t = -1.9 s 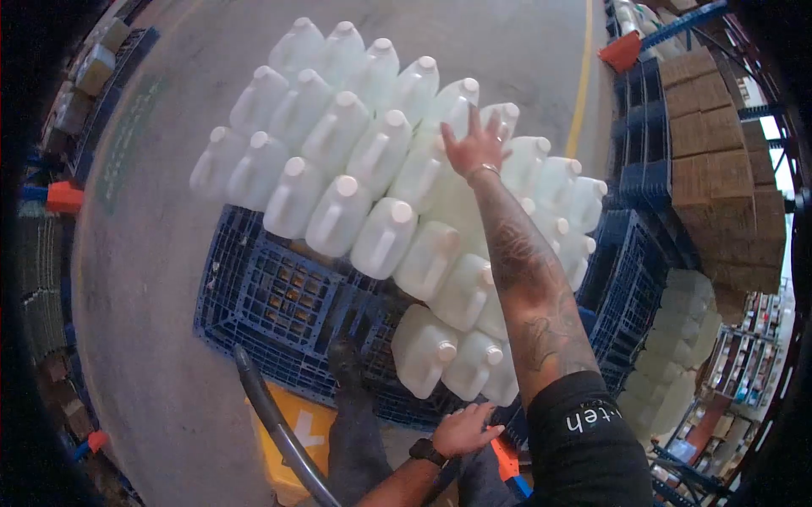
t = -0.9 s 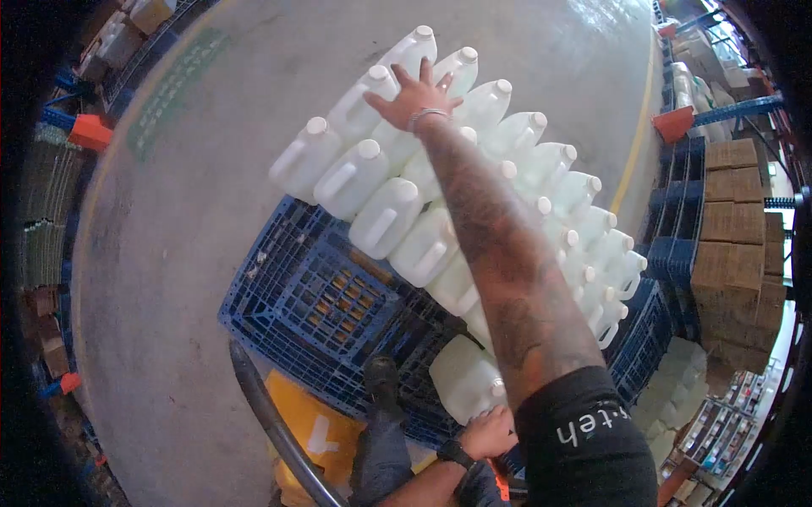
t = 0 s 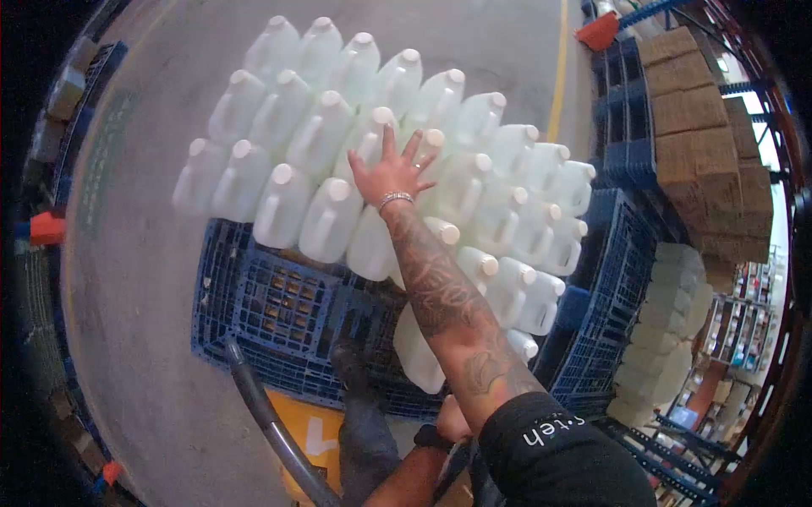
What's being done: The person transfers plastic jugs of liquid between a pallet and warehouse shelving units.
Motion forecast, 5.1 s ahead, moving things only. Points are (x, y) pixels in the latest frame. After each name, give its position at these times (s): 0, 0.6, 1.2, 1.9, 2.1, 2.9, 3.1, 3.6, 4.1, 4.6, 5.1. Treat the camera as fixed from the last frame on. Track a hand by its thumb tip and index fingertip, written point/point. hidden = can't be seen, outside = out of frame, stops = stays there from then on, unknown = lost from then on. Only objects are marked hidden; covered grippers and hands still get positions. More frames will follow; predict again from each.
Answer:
left hand: (494, 413)/(492, 388) (509, 411)/(503, 391) (524, 410)/(510, 391) (507, 425)/(506, 404) (507, 421)/(506, 398) (479, 413)/(484, 387) (466, 394)/(476, 372) unknown
right hand: (366, 158)/(404, 130) (476, 196)/(511, 181) (547, 239)/(582, 229) (448, 295)/(504, 260) (426, 283)/(481, 252) (282, 225)/(325, 175) (213, 226)/(213, 173) unknown

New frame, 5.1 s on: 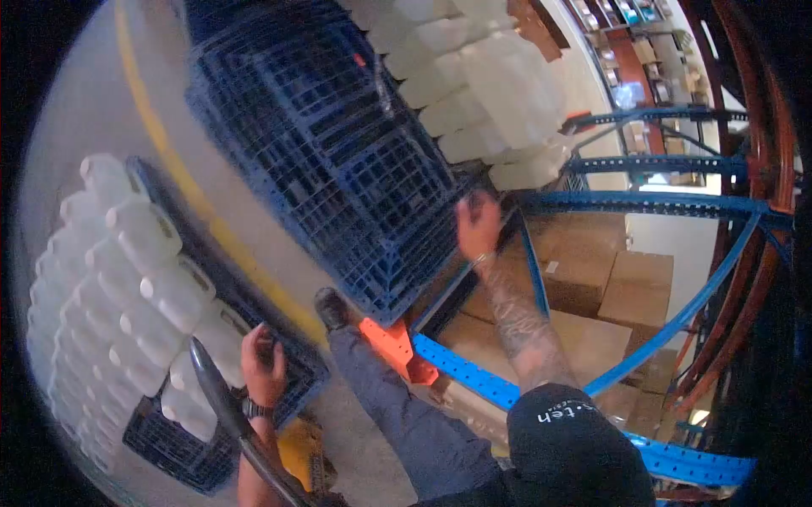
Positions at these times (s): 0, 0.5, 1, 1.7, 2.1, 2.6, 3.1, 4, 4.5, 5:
white plastic jug: (523, 86) (502, 96) (485, 114) (428, 127) (369, 195) (301, 421) (216, 485) (156, 439) stops
white plastic jug: hidden hidden hidden (488, 138) (454, 194) (355, 351) (239, 455) (168, 418) stops
left hand: (272, 346)/(256, 327) (436, 172)/(428, 157) (465, 106)/(442, 102) (447, 136)/(426, 137) (381, 211)/(370, 237) (313, 419)/(326, 424) (212, 487)/(223, 484) (172, 460)/(164, 455) unknown
right hand: (463, 203)/(479, 195) (531, 120)/(513, 123) (481, 130)/(459, 133) (514, 130)/(512, 121) (438, 234)/(440, 236) (359, 388)/(363, 377) (245, 478)/(248, 462) (180, 445)/(179, 429) unknown

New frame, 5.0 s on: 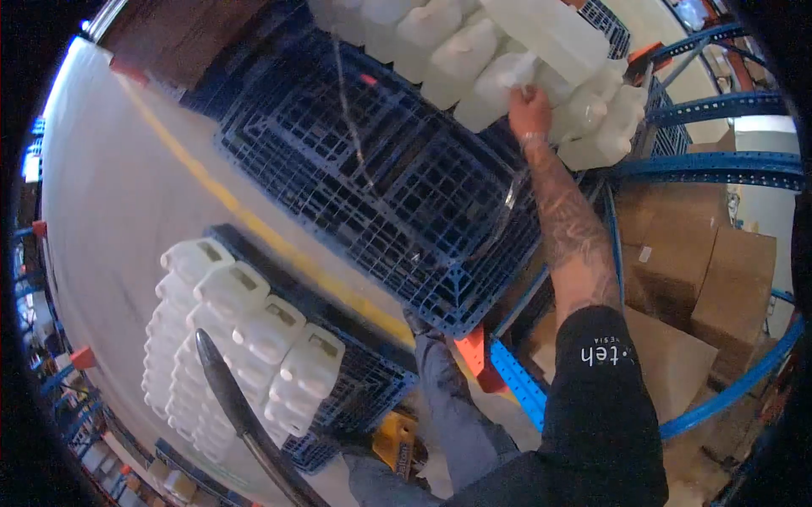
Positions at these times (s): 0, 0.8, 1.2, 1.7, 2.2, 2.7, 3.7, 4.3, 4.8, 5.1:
white plastic jug: (457, 63) (450, 76) (396, 239) (303, 506) outside (252, 467) (248, 447) stops
white plastic jug: hidden (500, 89) (469, 196) (389, 370) (265, 500) (247, 452) (259, 429) stops
white plastic jug: (548, 32) (548, 32) (548, 32) (548, 32) (548, 32) (548, 32) (548, 32) (557, 43) (538, 46) (480, 77)

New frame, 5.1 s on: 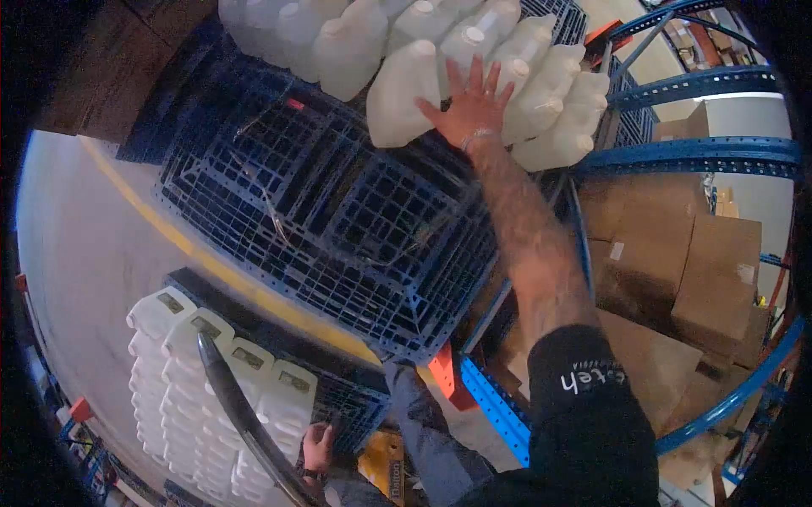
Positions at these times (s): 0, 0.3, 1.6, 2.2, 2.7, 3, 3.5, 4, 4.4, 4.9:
white plastic jug: (403, 95) (380, 93) outside (245, 485) stops
left hand: (328, 430)/(326, 429) (325, 439)/(324, 438) outside outside outside outside outside outside outside outside
right hand: (426, 94)/(454, 53) (382, 75)/(403, 65) outside (244, 499)/(246, 495) (251, 506)/(250, 498) outside outside outside outside outside

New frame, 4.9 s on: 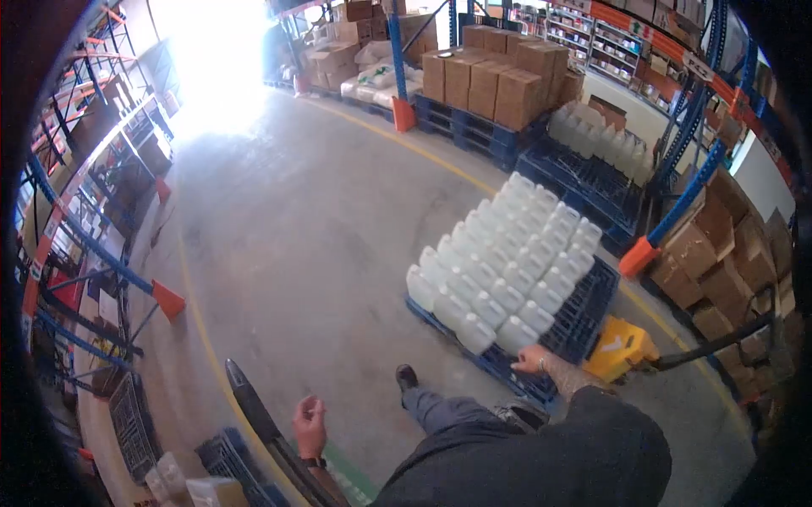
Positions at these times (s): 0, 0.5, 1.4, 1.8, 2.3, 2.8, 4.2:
black smartphone: (445, 55) (445, 55) (445, 55) (445, 55) (445, 55) (449, 56) (333, 52)
left hand: (322, 406)/(318, 401) (287, 365)/(286, 374) (316, 127)/(314, 132) (330, 130)/(328, 133) (353, 85)/(352, 88) (362, 83)/(360, 88) (376, 85)/(376, 88)
right hand: (513, 368)/(520, 363) (417, 241)/(424, 239) (403, 186)/(409, 192) (407, 109)/(412, 112) (434, 56)/(447, 60) (443, 60)/(455, 63) (331, 59)/(337, 60)

